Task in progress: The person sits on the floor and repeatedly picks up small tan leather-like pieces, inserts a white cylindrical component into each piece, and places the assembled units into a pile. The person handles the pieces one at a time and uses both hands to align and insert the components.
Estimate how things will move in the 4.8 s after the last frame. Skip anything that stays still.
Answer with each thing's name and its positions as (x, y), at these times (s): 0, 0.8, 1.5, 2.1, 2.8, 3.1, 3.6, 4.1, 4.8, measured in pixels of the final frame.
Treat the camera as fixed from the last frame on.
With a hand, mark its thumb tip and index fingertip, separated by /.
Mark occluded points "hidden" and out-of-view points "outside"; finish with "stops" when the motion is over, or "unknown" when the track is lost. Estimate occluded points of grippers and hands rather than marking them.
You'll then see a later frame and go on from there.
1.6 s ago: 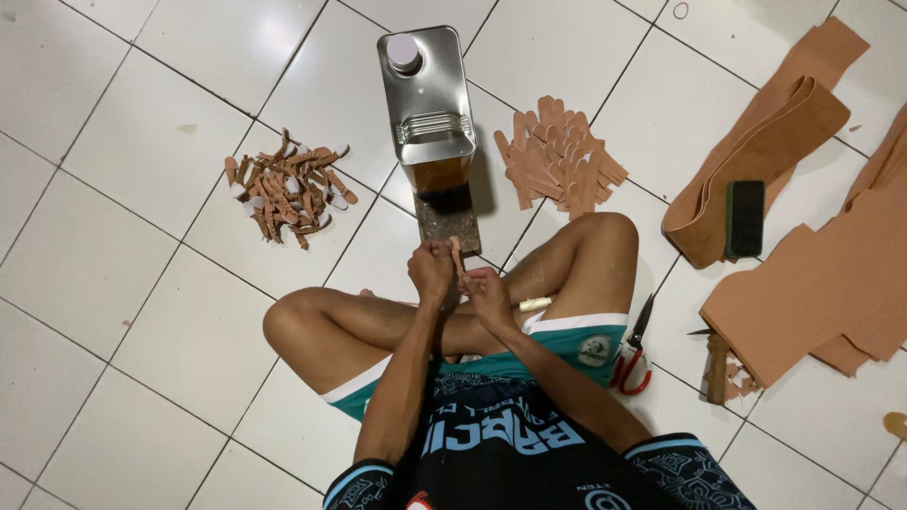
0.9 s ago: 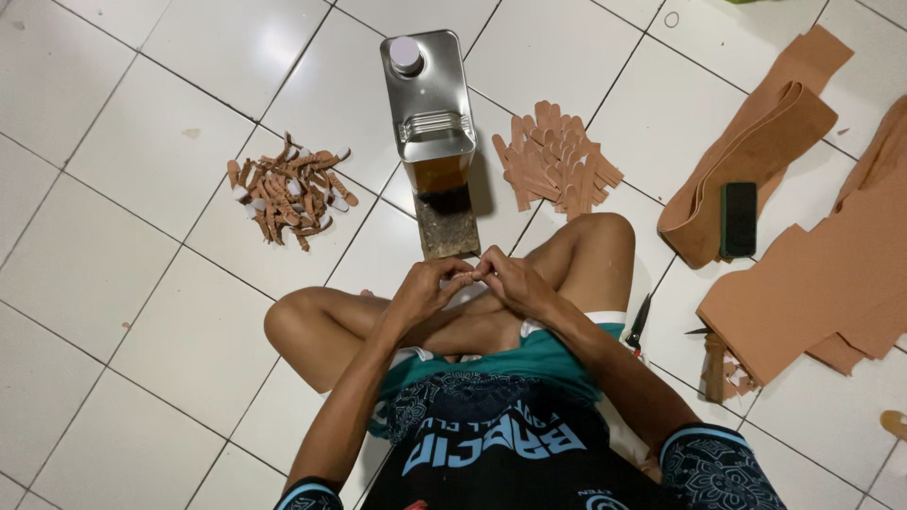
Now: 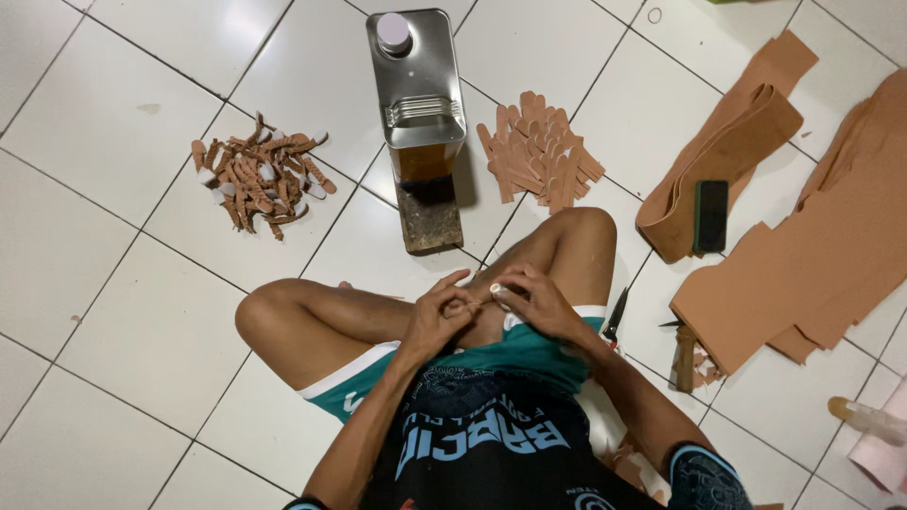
tan braided leather piece: (461, 303) (480, 288) (439, 256) (441, 252) (446, 243) (495, 283) (479, 277) (484, 267) (486, 264)
white thread spool: (499, 290) (508, 252) (515, 287) (543, 304) (553, 314) (532, 266) (531, 287) (521, 258) (507, 244)
left hand: (476, 310)/(476, 305) (486, 292)/(488, 282) (437, 245)/(444, 234) (438, 241)/(447, 233) (453, 249)/(456, 242) (503, 289)/(505, 279) (488, 280)/(490, 269) (481, 273)/(482, 261) (480, 323)/(482, 268)
right hand: (502, 294)/(496, 287) (494, 266)/(492, 261) (491, 286)/(490, 280) (512, 297)/(510, 286) (520, 307)/(514, 298) (504, 249)/(502, 250) (502, 282)/(495, 278) (492, 258)/(483, 250) (483, 242)/(479, 245)

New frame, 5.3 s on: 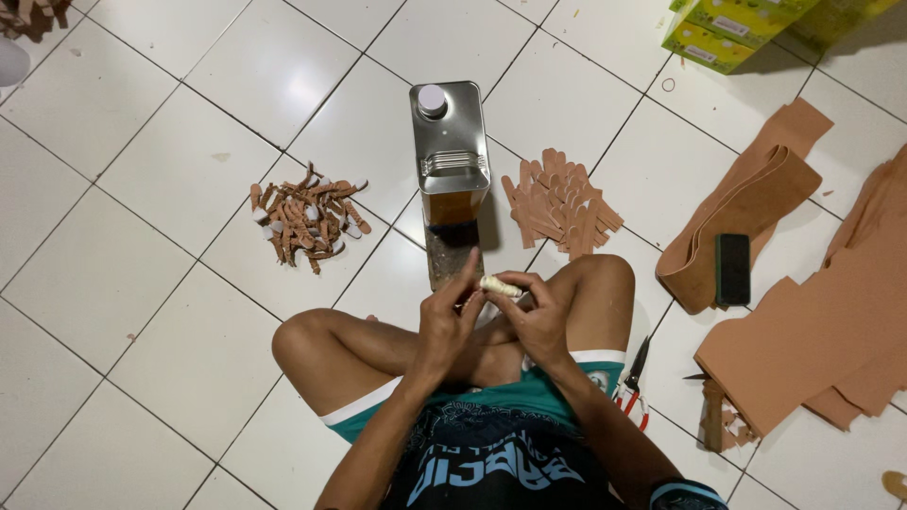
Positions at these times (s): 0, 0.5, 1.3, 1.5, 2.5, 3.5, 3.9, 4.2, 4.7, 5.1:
tan braided leather piece: (478, 288) (477, 288) (475, 290) (398, 261) (300, 175) stops
white thread spool: (500, 286) (479, 328) (498, 314) (508, 408) (528, 327) stops
tan slit leather piece: hidden hidden hidden hidden (553, 240) (465, 306) (466, 298) (466, 298) (477, 292) (477, 292)
left hand: (485, 293)/(471, 247) (479, 333)/(487, 284) (460, 316)/(444, 301) (377, 296)/(369, 284) (352, 339)/(337, 305) (456, 281)/(452, 286) (458, 269)/(453, 283) (458, 274)/(453, 286) (471, 276)/(465, 283) (473, 280)/(469, 286)
right hand: (494, 298)/(500, 279) (485, 337)/(470, 310) (482, 309)/(477, 301) (486, 398)/(489, 404) (533, 251)/(542, 243) (469, 283)/(470, 286) (467, 269)/(472, 278) (465, 272)/(470, 281) (482, 276)/(484, 279) (482, 276)/(479, 285)

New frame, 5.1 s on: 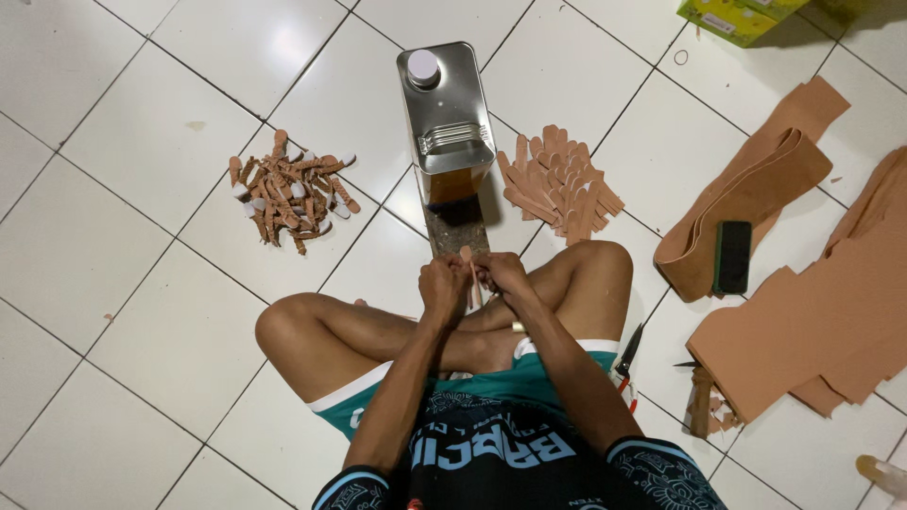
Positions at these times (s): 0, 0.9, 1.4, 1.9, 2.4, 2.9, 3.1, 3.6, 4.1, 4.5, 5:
right hand: (476, 259)/(474, 267) (477, 264)/(479, 267) (472, 264)/(478, 260) (474, 266)/(472, 264) (478, 263)/(477, 263) (475, 260)/(485, 268) (475, 263)/(479, 274) (469, 270)/(467, 273) stops

